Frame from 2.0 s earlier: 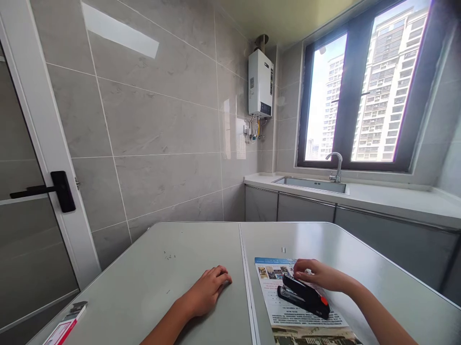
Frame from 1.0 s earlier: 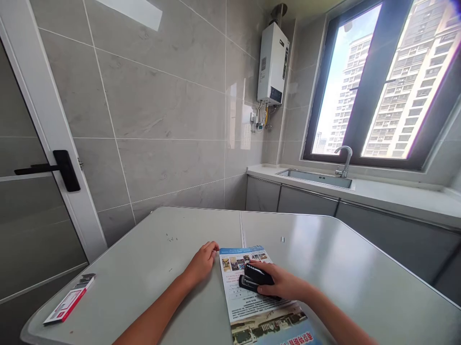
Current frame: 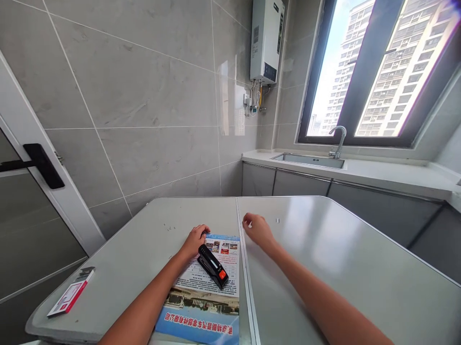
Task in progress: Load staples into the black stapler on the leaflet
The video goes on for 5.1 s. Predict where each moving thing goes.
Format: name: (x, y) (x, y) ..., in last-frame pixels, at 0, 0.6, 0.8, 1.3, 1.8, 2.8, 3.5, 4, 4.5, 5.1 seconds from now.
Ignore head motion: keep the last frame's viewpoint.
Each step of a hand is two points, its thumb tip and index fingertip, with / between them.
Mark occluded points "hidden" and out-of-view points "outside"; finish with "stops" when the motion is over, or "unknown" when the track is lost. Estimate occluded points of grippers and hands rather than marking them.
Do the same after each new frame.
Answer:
short strip of staples: (277, 220) (251, 223) (244, 223) (228, 221) (211, 224) stops
left hand: (203, 236)/(210, 234) (204, 237)/(212, 235) (206, 236)/(212, 231) (203, 235)/(205, 235) (201, 235)/(203, 235) (201, 235)/(203, 236) (201, 235)/(203, 236) (201, 235)/(203, 236) (201, 235)/(203, 235) (198, 231)/(200, 233)
right hand: (245, 223)/(243, 225) (265, 222)/(260, 223) (249, 225)/(243, 223) (231, 224)/(227, 218) (225, 219)/(222, 220) (269, 232)/(271, 238) (269, 232)/(271, 238) (269, 232)/(271, 238) (250, 240)/(252, 246) (234, 274)/(230, 270)

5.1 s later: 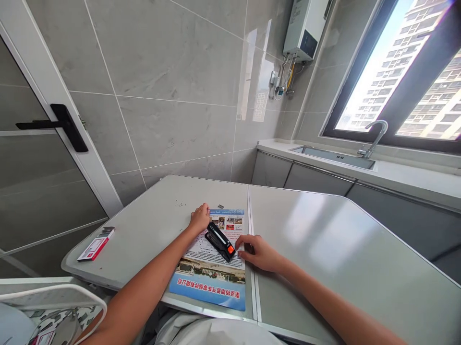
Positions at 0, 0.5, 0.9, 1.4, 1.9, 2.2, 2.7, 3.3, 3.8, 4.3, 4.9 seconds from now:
black stapler: (220, 241) (220, 241) (220, 241) (220, 241) (220, 241) (220, 241) (220, 241) (251, 258) (251, 240) (254, 232) (256, 231)
blue and white printed leaflet: (214, 256) (218, 254) (223, 255) (232, 261) (252, 265) (258, 265) stops
left hand: (207, 211)/(209, 213) (208, 210)/(210, 212) (211, 212)/(212, 214) (218, 216)/(219, 216) (226, 225)/(229, 223) (228, 229)/(232, 222) stops
right hand: (241, 254)/(237, 251) (245, 254)/(241, 255) (248, 254)/(247, 253) (264, 275)/(261, 274) (293, 279)/(283, 286) (296, 275)/(288, 281) (260, 261)/(260, 248) (256, 273)/(240, 245) (250, 237)/(241, 226) (251, 233)/(246, 226) (254, 232)/(249, 224)

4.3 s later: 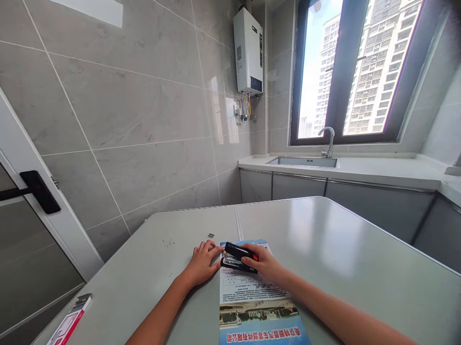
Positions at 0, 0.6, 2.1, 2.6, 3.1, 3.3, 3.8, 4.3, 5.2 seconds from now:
left hand: (219, 263)/(224, 251) (221, 261)/(225, 251) (232, 266)/(230, 262) (232, 267)/(229, 259) (232, 267)/(229, 260) (232, 262)/(229, 245) (226, 255)/(231, 250) (225, 256)/(230, 253) (219, 244)/(221, 244)
right hand: (241, 259)/(236, 253) (246, 257)/(240, 250) (260, 252)/(270, 260) (264, 256)/(276, 260) (244, 263)/(243, 255) (245, 261)/(244, 254) (249, 259)/(238, 254) (244, 269)/(237, 267) (249, 267)/(243, 250)

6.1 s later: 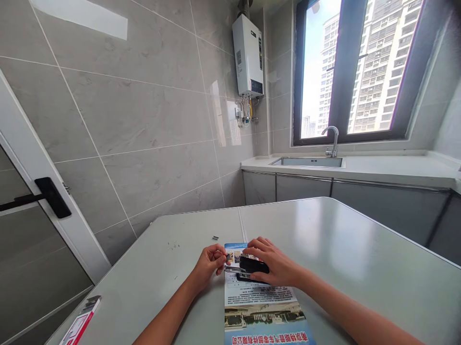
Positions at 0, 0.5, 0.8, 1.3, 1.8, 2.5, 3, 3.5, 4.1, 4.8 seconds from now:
short strip of staples: (215, 238) (215, 238) (215, 238) (215, 238) (215, 238) (216, 242) (222, 243) (232, 259) hidden hidden
left hand: (226, 257)/(226, 256) (232, 282)/(230, 279) (234, 288)/(232, 283) (227, 273)/(232, 270) (214, 248)/(215, 251) (210, 249)/(219, 245) (219, 247)/(224, 245) (232, 262)/(233, 258) (237, 270)/(238, 264) (238, 273)/(238, 269)
right hand: (251, 276)/(244, 256) (241, 292)/(235, 292) (242, 291)/(235, 289) (243, 283)/(238, 285) (283, 232)/(277, 230) (289, 236)/(282, 232) (260, 251)/(274, 256) (260, 282)/(256, 265) (256, 278)/(254, 268) (256, 277)/(252, 268)

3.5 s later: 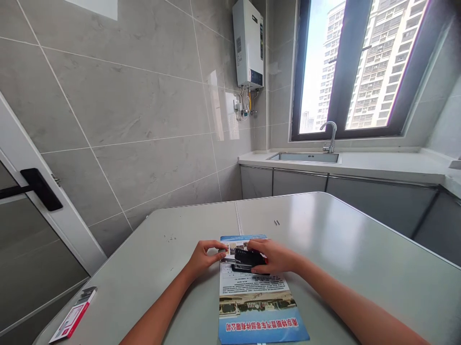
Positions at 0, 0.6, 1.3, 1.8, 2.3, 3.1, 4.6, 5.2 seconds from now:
black stapler: (249, 261) (249, 260) (249, 260) (248, 259) (252, 254) (242, 252) (269, 236) (268, 235)
left hand: (227, 254)/(228, 250) (232, 262)/(233, 255) (233, 264)/(233, 261) (229, 267)/(231, 264) (229, 263)/(234, 265) (225, 251)/(222, 258) (231, 271)/(235, 252) (232, 273)/(235, 254)
right hand: (254, 272)/(251, 256) (250, 269)/(248, 259) (250, 268)/(247, 259) (248, 266)/(246, 258) (252, 252)/(246, 244) (244, 251)/(238, 243) (273, 237)/(262, 231) (273, 238)/(262, 232)

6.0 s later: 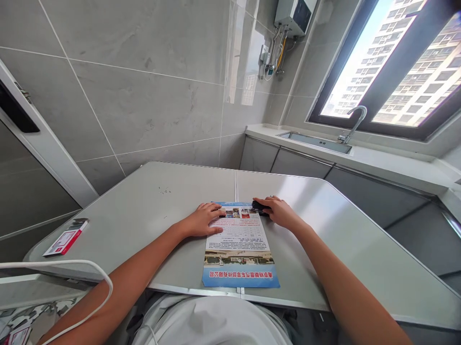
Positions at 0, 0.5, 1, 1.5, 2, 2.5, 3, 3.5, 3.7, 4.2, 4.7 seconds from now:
black stapler: (261, 206) (257, 209) (265, 206) (266, 196) (230, 230) (264, 231) (272, 230) stops
blue and white printed leaflet: (238, 241) (238, 241) (238, 241) (238, 241) (238, 246) (274, 248) (279, 247) stops
left hand: (222, 231)/(227, 216) (222, 231)/(227, 216) (223, 229)/(227, 215) (222, 229)/(226, 214) (217, 216)/(226, 214) (216, 216)/(222, 207) stops
right hand: (266, 209)/(254, 199) (264, 210)/(253, 205) (274, 212)/(269, 204) (278, 200)/(277, 199) (241, 233)/(239, 223) (285, 241)/(272, 225) (280, 214)/(279, 214) (290, 207)/(288, 209) stops

